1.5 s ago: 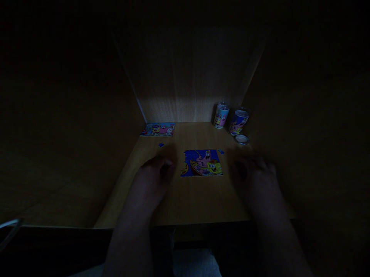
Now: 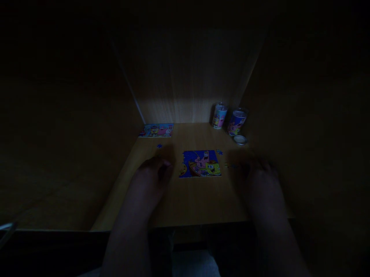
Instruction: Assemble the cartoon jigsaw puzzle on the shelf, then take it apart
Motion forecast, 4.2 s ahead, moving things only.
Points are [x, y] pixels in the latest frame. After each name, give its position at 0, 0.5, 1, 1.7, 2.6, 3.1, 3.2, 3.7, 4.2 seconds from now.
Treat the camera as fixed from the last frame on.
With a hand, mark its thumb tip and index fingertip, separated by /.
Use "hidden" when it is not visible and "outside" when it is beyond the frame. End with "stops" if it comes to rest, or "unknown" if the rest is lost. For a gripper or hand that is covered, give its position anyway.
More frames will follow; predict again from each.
yellow and blue edge puzzle piece: hidden hidden hidden [234, 165] [203, 173] [183, 168] [175, 170] [178, 174] [178, 175]
left hand: [169, 167]/[171, 171] [169, 167]/[171, 169] [155, 165]/[155, 165] [154, 163]/[156, 161] [194, 181]/[195, 168] [179, 174]/[182, 170] [173, 174]/[176, 171] [174, 179]/[176, 173] [175, 177]/[180, 176]
right hand: [242, 167]/[244, 169] [241, 167]/[241, 168] [241, 166]/[242, 168] [241, 166]/[238, 167] [208, 175]/[207, 177] [207, 174]/[205, 173] [211, 173]/[208, 173] [205, 176]/[201, 177] [204, 175]/[201, 179]

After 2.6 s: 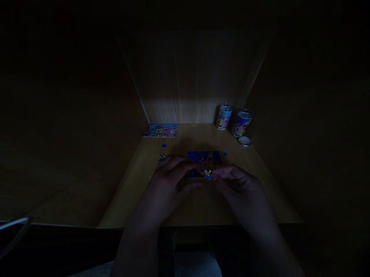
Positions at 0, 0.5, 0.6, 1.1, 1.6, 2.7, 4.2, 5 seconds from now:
yellow and blue edge puzzle piece: [208, 174] [187, 168] [179, 169] [182, 174] stops
left hand: [199, 181]/[200, 168] [184, 173]/[186, 170] [178, 174]/[180, 171] [178, 178]/[180, 173] [180, 177]/[185, 176] [169, 165]/[174, 163] [134, 174]/[139, 170] [160, 173]/[162, 176]
right hand: [213, 175]/[212, 177] [212, 175]/[210, 174] [216, 174]/[213, 173] [210, 177]/[206, 177] [209, 176]/[206, 179] [263, 167]/[258, 163] [246, 173]/[242, 165] [227, 172]/[222, 170]

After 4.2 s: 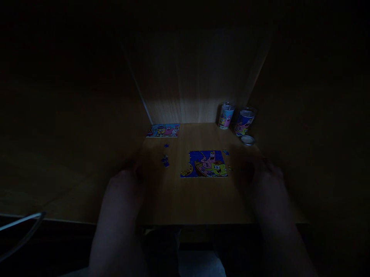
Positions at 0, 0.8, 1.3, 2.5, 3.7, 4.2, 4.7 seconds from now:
left hand: [138, 173]/[143, 170] [163, 172]/[165, 175] [166, 171]/[167, 173] [200, 177]/[208, 175] [172, 164]/[179, 159] [177, 168]/[182, 167] [180, 180]/[184, 179]
right hand: [249, 172]/[245, 164] [229, 172]/[224, 170] [250, 169]/[246, 165] [246, 168]/[246, 166] [258, 170]/[252, 167] [247, 169]/[248, 170] [236, 167]/[237, 168]

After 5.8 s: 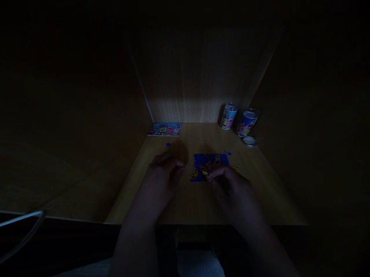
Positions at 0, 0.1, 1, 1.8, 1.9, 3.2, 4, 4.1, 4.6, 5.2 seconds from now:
yellow and light blue puzzle piece: [205, 173] [205, 171] [187, 164] [188, 161] [188, 161] hidden hidden hidden hidden [192, 165]
left hand: [181, 168]/[184, 169] [187, 169]/[190, 171] [183, 162]/[184, 162] [185, 162]/[185, 166] [185, 163]/[187, 166] [186, 172]/[195, 173] [188, 170]/[192, 166] [188, 170]/[191, 166] [187, 168]/[190, 164] [178, 166]/[187, 161]
right hand: [211, 178]/[211, 180] [212, 177]/[212, 179] [208, 180]/[202, 175] [205, 182]/[200, 179] stops

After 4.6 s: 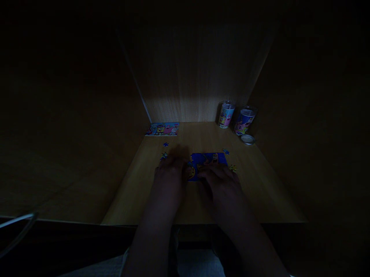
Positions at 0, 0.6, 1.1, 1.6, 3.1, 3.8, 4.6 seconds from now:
left hand: [185, 168]/[188, 164] [176, 166]/[184, 161] [158, 163]/[163, 157] [155, 165]/[161, 157] [167, 168]/[176, 155] [154, 166]/[163, 157] [147, 168]/[152, 158]
right hand: [203, 182]/[198, 180] [202, 182]/[198, 180] [214, 172]/[209, 172] [230, 168]/[224, 151] [231, 170]/[224, 158] [229, 168]/[225, 153] [241, 169]/[238, 162]

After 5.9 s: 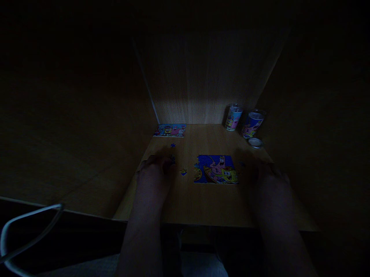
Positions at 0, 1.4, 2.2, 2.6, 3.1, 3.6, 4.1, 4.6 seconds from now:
yellow puzzle piece: hidden hidden [221, 171] [210, 177] [196, 172] [196, 173] [195, 175] [195, 176]
left hand: [170, 166]/[171, 164] [185, 169]/[187, 170] [199, 177]/[204, 170] [208, 183]/[214, 175] [194, 174]/[196, 174] [189, 174]/[201, 178] [190, 175]/[202, 178] [159, 166]/[164, 164]
right hand: [258, 173]/[251, 165] [250, 171]/[253, 176] [227, 172]/[225, 172] [217, 176]/[215, 175] [214, 177]/[209, 176] [212, 180]/[207, 180] [212, 180]/[207, 179] [210, 182]/[207, 184]

